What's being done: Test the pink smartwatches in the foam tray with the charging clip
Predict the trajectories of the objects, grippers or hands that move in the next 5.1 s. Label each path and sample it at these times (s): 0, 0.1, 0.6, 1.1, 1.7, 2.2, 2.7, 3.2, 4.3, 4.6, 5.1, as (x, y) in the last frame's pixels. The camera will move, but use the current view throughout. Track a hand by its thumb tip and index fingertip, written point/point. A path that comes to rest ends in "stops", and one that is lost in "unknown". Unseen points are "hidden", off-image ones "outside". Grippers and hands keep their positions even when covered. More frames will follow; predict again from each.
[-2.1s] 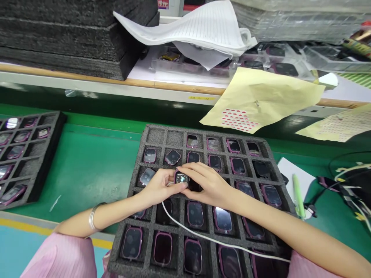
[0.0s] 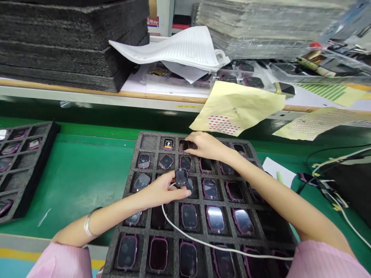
black charging clip with white cable: (181, 178) (187, 176) hidden hidden hidden (185, 182) (203, 182) (203, 178) hidden hidden hidden
pink smartwatch: (185, 145) (186, 146) (186, 182) (185, 182) (183, 184) (189, 145) (186, 147) stops
pink smartwatch: (203, 148) (203, 148) (203, 148) (203, 148) (203, 148) (202, 149) (201, 150) (208, 161) (199, 184) stops
left hand: (192, 193)/(188, 185) (198, 190)/(192, 184) (197, 193)/(190, 184) (197, 190)/(189, 185) (191, 189)/(186, 188) (195, 196)/(192, 188) (217, 196)/(208, 187) (217, 193)/(207, 184) (211, 190)/(204, 189) stops
right hand: (185, 148)/(183, 143) (185, 151)/(184, 145) (184, 190)/(184, 172) (185, 189)/(183, 174) (183, 191)/(181, 175) (185, 153)/(187, 142) (204, 156)/(208, 151) (208, 169)/(209, 158) (202, 192)/(199, 176) stops

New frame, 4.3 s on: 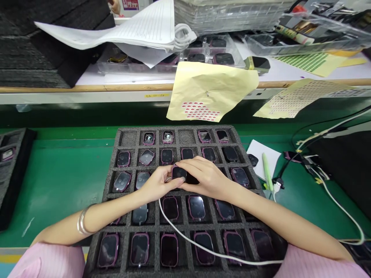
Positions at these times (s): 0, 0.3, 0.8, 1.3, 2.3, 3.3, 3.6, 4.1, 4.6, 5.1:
pink smartwatch: (179, 174) (179, 174) (180, 174) (180, 176) (181, 175) (189, 139) stops
pink smartwatch: (204, 136) (204, 136) (204, 136) (204, 136) (204, 136) (205, 140) (207, 149) (193, 171) (193, 173) (193, 174)
left hand: (187, 178)/(183, 178) (187, 179)/(183, 178) (187, 178)/(183, 177) (187, 181)/(184, 179) (188, 182)/(183, 179) (211, 192)/(200, 182) (208, 194)/(203, 179) (204, 175)/(198, 172) (204, 178)/(201, 173) (201, 179)/(199, 173)
right hand: (179, 182)/(176, 166) (179, 183)/(176, 165) (178, 184)/(176, 167) (179, 184)/(177, 168) (180, 184)/(178, 168) (204, 147)/(206, 138) (204, 160)/(207, 145) (195, 178)/(190, 162) (194, 181)/(190, 165) (195, 181)/(191, 166)

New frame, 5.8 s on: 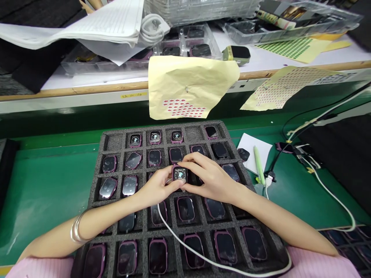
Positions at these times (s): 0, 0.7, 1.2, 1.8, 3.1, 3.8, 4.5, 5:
black charging clip with white cable: hidden (180, 173) (182, 172) hidden (183, 175) (181, 181) hidden hidden
pink smartwatch: (180, 175) (197, 135) stops
pink smartwatch: (211, 132) (211, 132) (210, 139) (181, 176) (215, 132) (212, 132) stops
black smartwatch: (220, 151) (220, 151) (220, 151) (220, 151) (220, 151) (193, 182) (183, 176) (183, 182)
left hand: (186, 179)/(185, 175) (192, 188)/(189, 174) (193, 193)/(189, 181) (188, 180)/(187, 178) (192, 191)/(189, 181) (195, 202)/(196, 176) (189, 182)/(191, 175) (190, 188)/(189, 185)
right hand: (181, 180)/(177, 166) (201, 137)/(199, 124) (206, 147)/(205, 133) (180, 185)/(178, 166) (222, 140)/(217, 128) (199, 190)/(190, 171) (187, 182)/(180, 168) (184, 191)/(180, 175)

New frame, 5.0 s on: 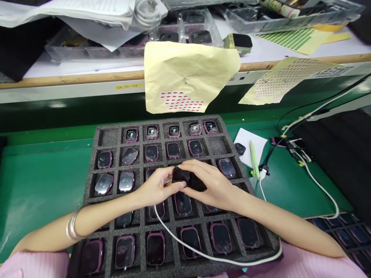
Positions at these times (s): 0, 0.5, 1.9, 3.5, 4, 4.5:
black charging clip with white cable: hidden hidden (183, 173) hidden (178, 171) (163, 172)
black smartwatch: (181, 176) (181, 176) (220, 146) (217, 145) stops
pink smartwatch: (195, 148) (195, 148) (195, 148) (180, 172) (196, 158) hidden
left hand: (189, 183)/(187, 179) (187, 182)/(186, 179) (193, 190)/(191, 178) (189, 176)/(185, 178) (189, 190)/(186, 174) (174, 186)/(172, 176)
right hand: (182, 185)/(178, 169) (182, 186)/(179, 168) (220, 151)/(215, 139) (207, 214)/(193, 197) (190, 167)/(187, 151) (177, 155)/(175, 145)

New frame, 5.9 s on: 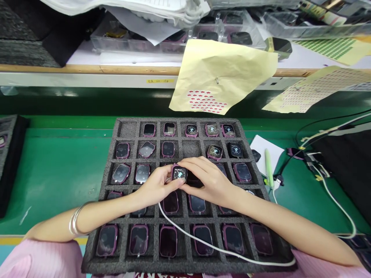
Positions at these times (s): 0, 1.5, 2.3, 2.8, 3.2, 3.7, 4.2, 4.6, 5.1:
black charging clip with white cable: hidden (157, 173) hidden hidden hidden hidden hidden hidden (142, 171)
pink smartwatch: (180, 175) hidden (188, 147) stops
pink smartwatch: (168, 149) (167, 147) (152, 176) (153, 175) (153, 176) (153, 175) (151, 175) (151, 178) (161, 146)
left hand: (188, 178)/(186, 174) (164, 185)/(165, 179) (162, 179)/(163, 177) (163, 180)/(164, 176) (163, 180)/(163, 177) (163, 181)/(163, 177) (162, 181)/(161, 177) (161, 184)/(163, 180) (150, 188)/(149, 178)
right hand: (181, 181)/(177, 167) (168, 154)/(170, 143) (157, 181)/(155, 167) (157, 182)/(154, 167) (158, 182)/(154, 167) (157, 182)/(154, 166) (155, 183)/(153, 167) (153, 186)/(153, 170) (164, 152)/(165, 138)

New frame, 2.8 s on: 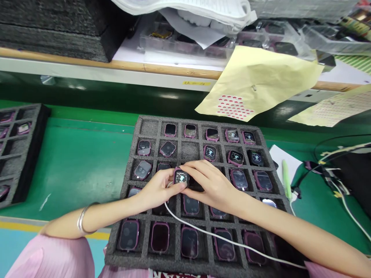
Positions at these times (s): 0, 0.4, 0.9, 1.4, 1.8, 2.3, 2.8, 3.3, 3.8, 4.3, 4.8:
black charging clip with white cable: hidden hidden hidden hidden hidden (167, 172) (160, 170) hidden hidden hidden hidden
pink smartwatch: (181, 178) (181, 178) (181, 178) (179, 177) (179, 180) (189, 149) stops
pink smartwatch: (168, 148) (168, 148) (168, 148) (168, 148) (168, 148) (168, 148) (168, 146) (159, 175) (161, 175) (160, 177) (156, 181)
left hand: (190, 183)/(188, 179) (190, 183)/(187, 180) (189, 184)/(186, 180) (188, 184)/(185, 180) (187, 187)/(186, 182) (179, 190)/(173, 179) (168, 189)/(166, 177) (167, 179)/(166, 177) (167, 179)/(169, 175) (166, 181)/(168, 177) (161, 185)/(162, 186)
right hand: (183, 184)/(180, 169) (184, 184)/(180, 169) (183, 184)/(180, 168) (181, 185)/(179, 169) (180, 188)/(179, 172) (188, 155)/(190, 142) (164, 152)/(170, 145) (161, 182)/(154, 167) (161, 182)/(156, 166) (159, 187)/(156, 167) (160, 195)/(151, 169)

